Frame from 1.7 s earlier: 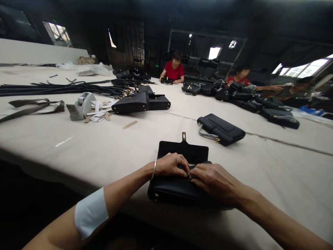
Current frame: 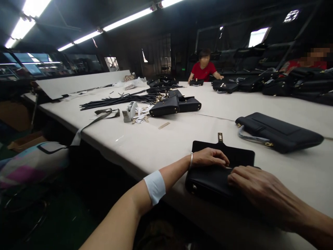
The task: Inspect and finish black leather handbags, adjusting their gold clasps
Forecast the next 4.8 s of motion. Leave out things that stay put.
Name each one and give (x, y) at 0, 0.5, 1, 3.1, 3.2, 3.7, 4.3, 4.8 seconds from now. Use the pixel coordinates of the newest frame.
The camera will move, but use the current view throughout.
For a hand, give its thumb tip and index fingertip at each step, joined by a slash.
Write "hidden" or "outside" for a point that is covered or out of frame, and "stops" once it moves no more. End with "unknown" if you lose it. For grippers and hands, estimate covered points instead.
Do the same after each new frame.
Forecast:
black leather handbag with gold clasp: (225, 181) (232, 182) (229, 182) (232, 186) (229, 183) (240, 182) stops
small wad of clear tape: hidden hidden hidden hidden hidden (315, 247) (311, 227) (308, 213)
left hand: (229, 165)/(229, 165) (230, 168)/(233, 168) (258, 170)/(253, 169) (228, 141)/(226, 142) (228, 142)/(227, 142) (261, 222)/(268, 193) (268, 207)/(273, 187) (268, 207)/(274, 188)
right hand: (233, 181)/(236, 189) outside outside outside outside outside/(308, 239) (305, 209)/(296, 213) (313, 219)/(315, 216)

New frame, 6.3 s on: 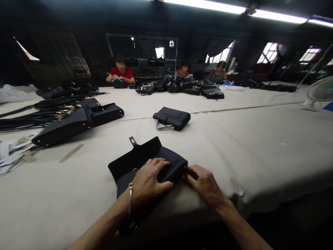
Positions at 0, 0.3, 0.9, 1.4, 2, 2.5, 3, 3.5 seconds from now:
black leather handbag with gold clasp: (150, 178) (150, 178) (151, 179) (160, 167) stops
small wad of clear tape: hidden hidden (188, 184) (164, 206) (160, 200) (161, 201) (164, 201) (167, 201)
left hand: (168, 183)/(171, 165) (168, 183)/(170, 164) (128, 245)/(141, 191) (155, 219)/(155, 178) (154, 215)/(155, 179) stops
right hand: (188, 173)/(186, 175) (188, 175)/(189, 178) (189, 185)/(191, 187) (169, 207)/(168, 211) (160, 200)/(165, 204) (165, 201)/(163, 200) (164, 201)/(158, 209) (169, 200)/(171, 204)

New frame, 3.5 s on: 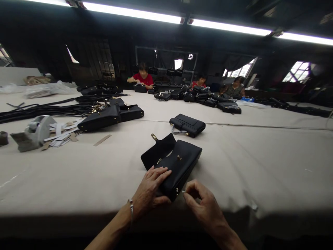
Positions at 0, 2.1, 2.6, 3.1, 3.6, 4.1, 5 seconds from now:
black leather handbag with gold clasp: (176, 165) (173, 187) (169, 189) (168, 192) (165, 190) stops
small wad of clear tape: (183, 192) hidden hidden (210, 171) (171, 167) (166, 164) (165, 161)
left hand: (169, 203)/(171, 172) (149, 211)/(164, 197) (169, 149)/(167, 146) (166, 156)/(170, 157) stops

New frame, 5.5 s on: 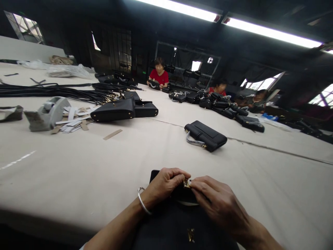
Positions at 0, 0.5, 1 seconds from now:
right hand: (197, 188)/(189, 187) (196, 192)/(189, 193) (191, 186)/(194, 196)

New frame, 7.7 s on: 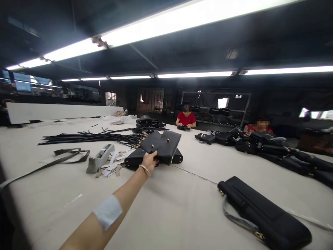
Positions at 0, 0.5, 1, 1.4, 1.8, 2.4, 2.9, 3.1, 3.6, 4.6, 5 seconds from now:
black leather handbag with wrapped handle: (263, 214) (263, 214) (263, 214) (263, 214) (251, 196) (241, 215) (214, 237) (208, 238) (201, 233) (199, 228) (194, 224)
small wad of clear tape: hidden hidden hidden hidden outside outside outside outside outside (213, 240) (210, 237)
left hand: (159, 149)/(157, 149) (150, 162)/(143, 156) (173, 190)/(172, 180) (193, 238)/(203, 234) (196, 242)/(205, 242) (195, 241)/(202, 231) (192, 222)/(184, 190) (193, 224)/(190, 201) (186, 204)/(188, 202) (187, 207)/(187, 211) (186, 206)/(187, 213)

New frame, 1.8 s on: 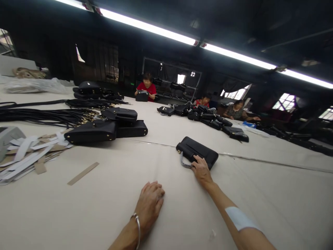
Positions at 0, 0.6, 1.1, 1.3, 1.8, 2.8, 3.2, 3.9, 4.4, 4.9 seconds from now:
black leather handbag with wrapped handle: (198, 153) (193, 170) (181, 212) (175, 218) (167, 211) (164, 201) (158, 199) (160, 205) (158, 206) (157, 207)
small wad of clear tape: (213, 233) (213, 233) (213, 233) (213, 233) (198, 219) (171, 194) (169, 192) hidden hidden (173, 197)
left hand: (158, 202)/(165, 197) (157, 202)/(163, 191) (154, 192)/(147, 166) (156, 194)/(152, 174) (149, 180)/(151, 175) (149, 181)/(150, 183) (148, 179)/(149, 183) (149, 181)/(149, 185) stops
right hand: (193, 168)/(191, 167) (192, 188)/(192, 188) (199, 175)/(192, 171) (197, 176)/(193, 168) (225, 241)/(223, 244) (175, 196)/(170, 191) (171, 193)/(171, 197) (171, 195)/(167, 194) (173, 198)/(168, 201) (172, 194)/(169, 200)

